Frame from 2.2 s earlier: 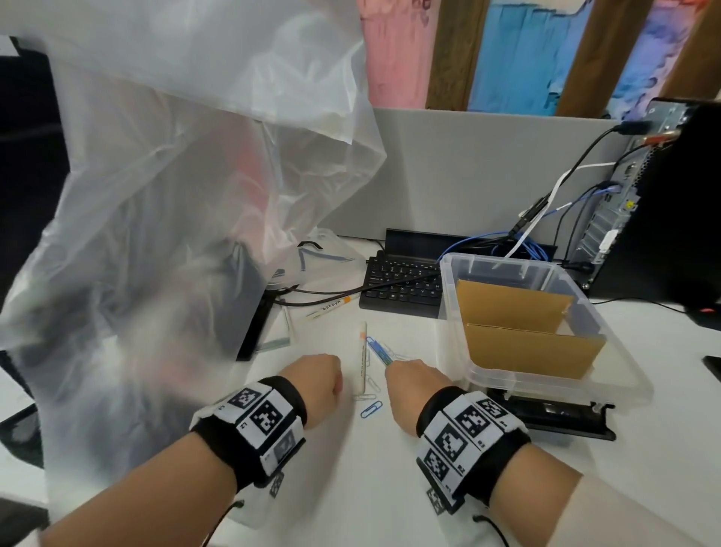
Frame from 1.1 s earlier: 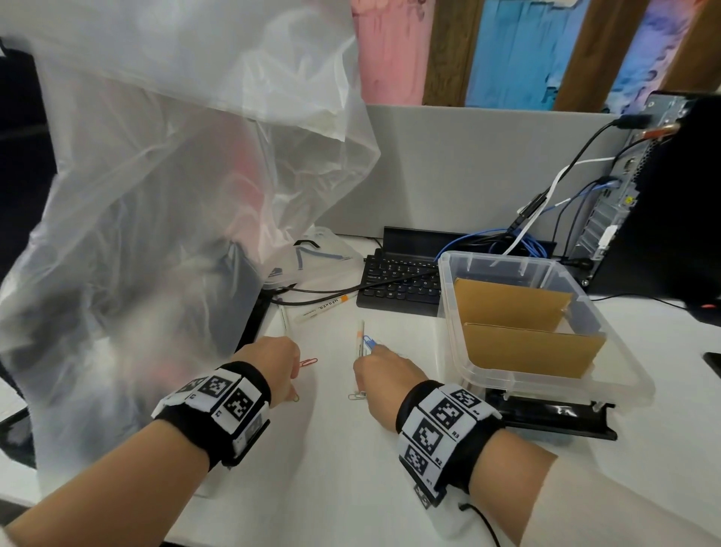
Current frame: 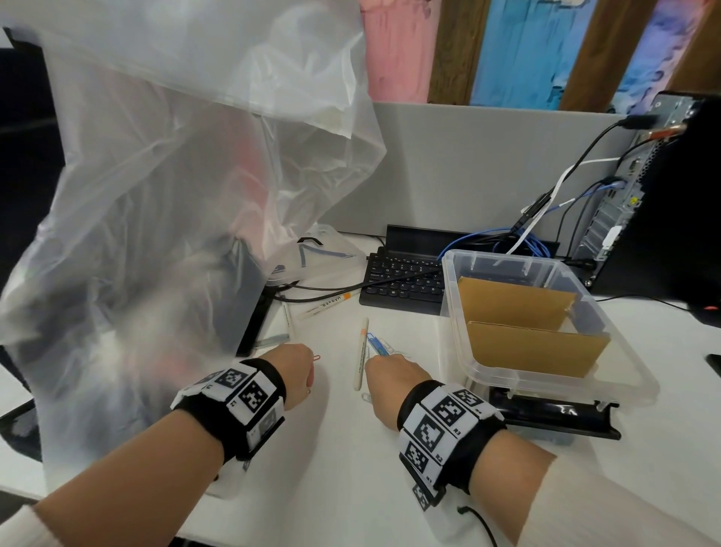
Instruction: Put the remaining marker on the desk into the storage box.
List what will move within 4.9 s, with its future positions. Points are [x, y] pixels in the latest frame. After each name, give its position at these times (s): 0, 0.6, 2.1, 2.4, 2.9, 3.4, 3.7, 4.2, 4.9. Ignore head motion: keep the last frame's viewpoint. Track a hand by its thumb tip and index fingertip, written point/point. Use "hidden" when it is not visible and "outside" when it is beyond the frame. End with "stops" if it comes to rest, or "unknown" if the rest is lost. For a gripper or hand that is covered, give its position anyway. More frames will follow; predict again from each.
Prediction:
white marker with peach band: [362, 354] [362, 354] [362, 354] [362, 354] [367, 341] [323, 332] [319, 338] [311, 350] [311, 350]
left hand: [307, 379]/[308, 378] [311, 343]/[305, 343] [502, 328]/[520, 330] [395, 291]/[397, 295] [356, 364]/[363, 360] [317, 349]/[327, 352] [343, 362]/[349, 343] [350, 375]/[351, 364] [295, 330]/[296, 322]
right hand: [373, 382]/[368, 385] [374, 384]/[375, 377] [554, 349]/[551, 354] [521, 310]/[523, 314] [371, 371]/[369, 346] [369, 374]/[365, 364] [380, 380]/[369, 382] [382, 377]/[377, 370] [386, 344]/[376, 338]

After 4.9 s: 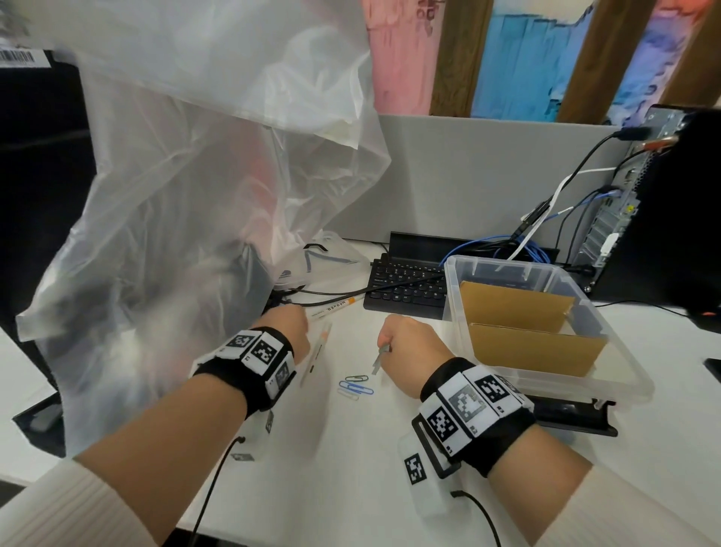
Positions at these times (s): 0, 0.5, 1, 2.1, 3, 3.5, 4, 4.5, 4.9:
silver strip of staples: [380, 360] [379, 352] [384, 345] [451, 273] [526, 258] [534, 258] [533, 266] [542, 242] [538, 239]
silver strip of staples: hidden hidden [324, 355] [418, 282] [514, 252] [528, 255] [539, 266] [549, 243] [543, 238]
left hand: [302, 333]/[302, 325] [280, 352]/[279, 346] [314, 354]/[314, 341] [404, 288]/[403, 267] [511, 263]/[501, 240] [525, 265]/[525, 243] [518, 281]/[523, 266] [529, 258]/[524, 242] [513, 230]/[497, 231]
right hand: [391, 346]/[381, 340] [388, 335]/[381, 324] [396, 328]/[385, 318] [474, 262]/[477, 268] [547, 246]/[545, 251] [552, 244]/[551, 250] [552, 257]/[538, 249] [567, 244]/[532, 206] [570, 230]/[526, 224]

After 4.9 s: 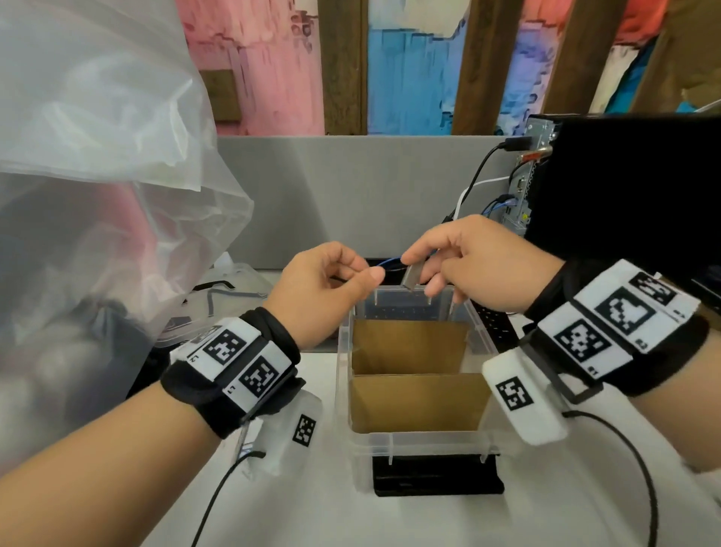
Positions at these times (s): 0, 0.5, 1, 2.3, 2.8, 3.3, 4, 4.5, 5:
silver strip of staples: [412, 275] [413, 303] [417, 343] hidden hidden hidden hidden hidden hidden
silver strip of staples: [410, 277] [413, 306] [418, 345] hidden hidden hidden hidden hidden hidden
left hand: [382, 269]/[370, 270] [353, 292]/[362, 281] [357, 309]/[363, 310] [355, 307]/[358, 309] [354, 309]/[357, 308] [354, 311]/[357, 311] [367, 392]/[357, 338] [360, 360]/[363, 322] [242, 431]/[244, 426]
right hand: [444, 262]/[397, 260] [426, 292]/[403, 300] [420, 326]/[406, 337] unknown

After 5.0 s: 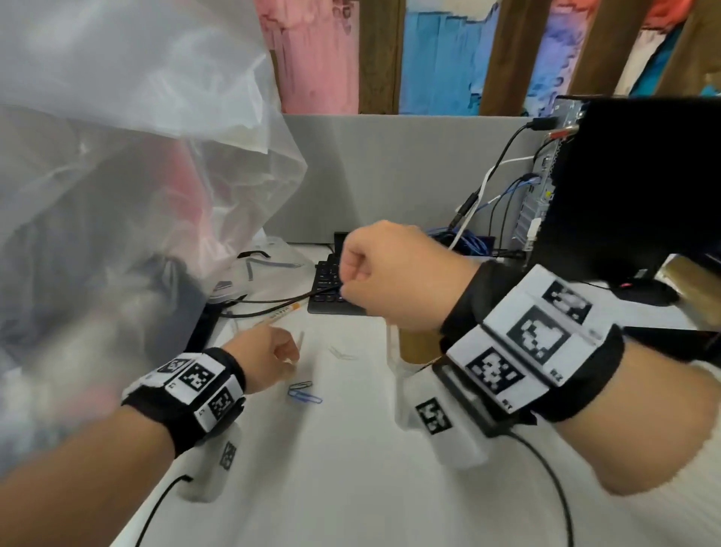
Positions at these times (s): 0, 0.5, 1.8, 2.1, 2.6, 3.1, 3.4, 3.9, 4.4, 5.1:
white marker with peach band: [299, 346] [285, 357] hidden hidden hidden hidden hidden hidden hidden [295, 378]
small bunch of blue and green paper clips: [303, 392] hidden [311, 394] [322, 398] [325, 402] [334, 407] [340, 416] [383, 447] [490, 334] hidden
white paper clips: [342, 354] [342, 354] [342, 354] [342, 354] [342, 354] [342, 354] [354, 344] [376, 326] [400, 306] hidden
left hand: [294, 369]/[297, 363] [267, 383]/[274, 384] [303, 343]/[308, 346] [335, 352]/[335, 354] [347, 356]/[351, 354] [340, 350]/[347, 352] [363, 353]/[361, 343] [347, 361]/[344, 357] [396, 316]/[393, 311] [436, 345]/[436, 352]
right hand: [351, 276]/[350, 280] [292, 404]/[298, 378] [322, 389]/[326, 380] [331, 395]/[337, 382] [332, 396]/[333, 379] [348, 408]/[347, 407] [350, 414]/[352, 398] [396, 440]/[413, 450] [490, 338]/[516, 339] [483, 333]/[502, 344]

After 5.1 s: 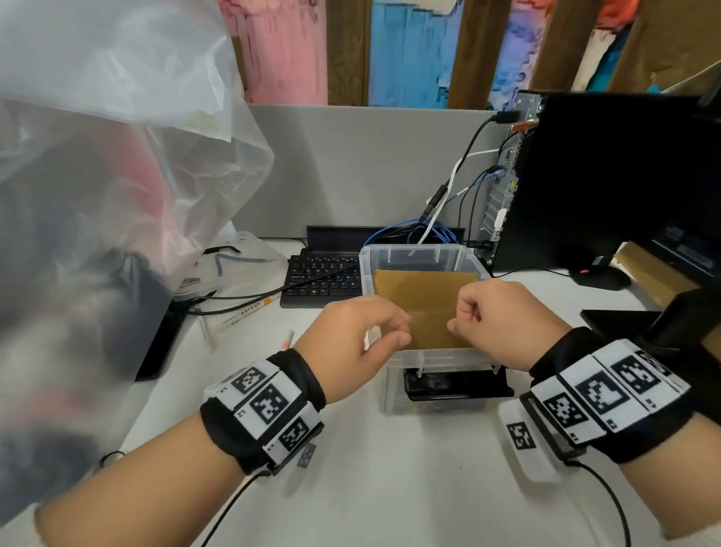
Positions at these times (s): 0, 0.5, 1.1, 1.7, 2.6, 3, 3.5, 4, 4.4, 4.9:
white marker with peach band: [286, 343] [286, 343] [278, 381] [282, 366] [279, 366] [278, 366] [319, 257] [491, 182] [447, 251] [420, 299]
white marker with orange band: [244, 312] [244, 312] [248, 310] [268, 352] [274, 360] [277, 364] [317, 255] [481, 186] [441, 256] [418, 299]
white marker with purple band: [207, 333] hidden hidden hidden [276, 355] [272, 359] [310, 242] [472, 177] [434, 260] [416, 312]
left hand: [406, 330]/[407, 338] [239, 314]/[239, 316] [237, 330]/[232, 313] [249, 366]/[235, 368] [278, 369]/[274, 369] [278, 374]/[281, 369] [319, 271]/[292, 188] [422, 238]/[407, 203] [389, 245]/[378, 229] [381, 251]/[378, 232]
right hand: [452, 318]/[470, 328] [272, 349]/[274, 351] [285, 362]/[285, 357] [289, 363]/[294, 360] [279, 350]/[286, 345] [272, 360]/[282, 356] [310, 248]/[304, 249] [471, 177]/[459, 179] [427, 260]/[430, 264] [423, 311]/[420, 303]

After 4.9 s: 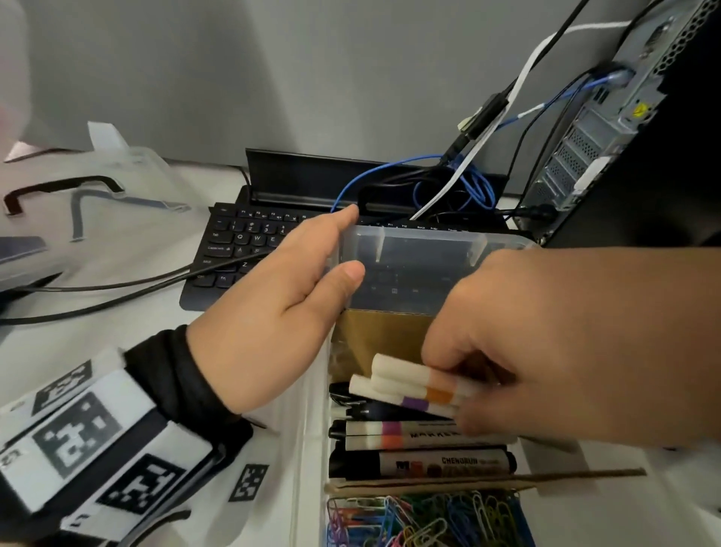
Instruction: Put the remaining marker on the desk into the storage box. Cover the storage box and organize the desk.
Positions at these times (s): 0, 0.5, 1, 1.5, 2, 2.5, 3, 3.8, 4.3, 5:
clear storage box with cardboard dividers: [456, 429] [456, 429] [456, 429] [456, 429] [474, 457] [457, 435] [449, 445] [461, 442] [464, 447] [622, 68]
white marker with peach band: [434, 378] [415, 427] [411, 423] [418, 386] [418, 386] hidden hidden [469, 450] [465, 451] [618, 123]
white marker with orange band: [434, 394] [403, 404] [403, 404] hidden hidden hidden hidden hidden hidden hidden
white marker with purple band: [422, 405] [422, 464] hidden hidden hidden hidden hidden hidden hidden hidden
left hand: [359, 260]/[360, 197] [355, 261]/[360, 201] [357, 260]/[365, 201] [358, 261]/[365, 203] [348, 514]/[371, 324] outside/[323, 426] [287, 357]/[312, 343] [349, 291]/[342, 309] [322, 380]/[282, 430] outside
right hand: [440, 421]/[435, 400] [427, 368]/[416, 350] [466, 408]/[436, 449] [476, 380]/[468, 407] [600, 235]/[601, 254] [598, 321]/[572, 268] outside [653, 422]/[603, 312] [661, 418]/[642, 387] outside

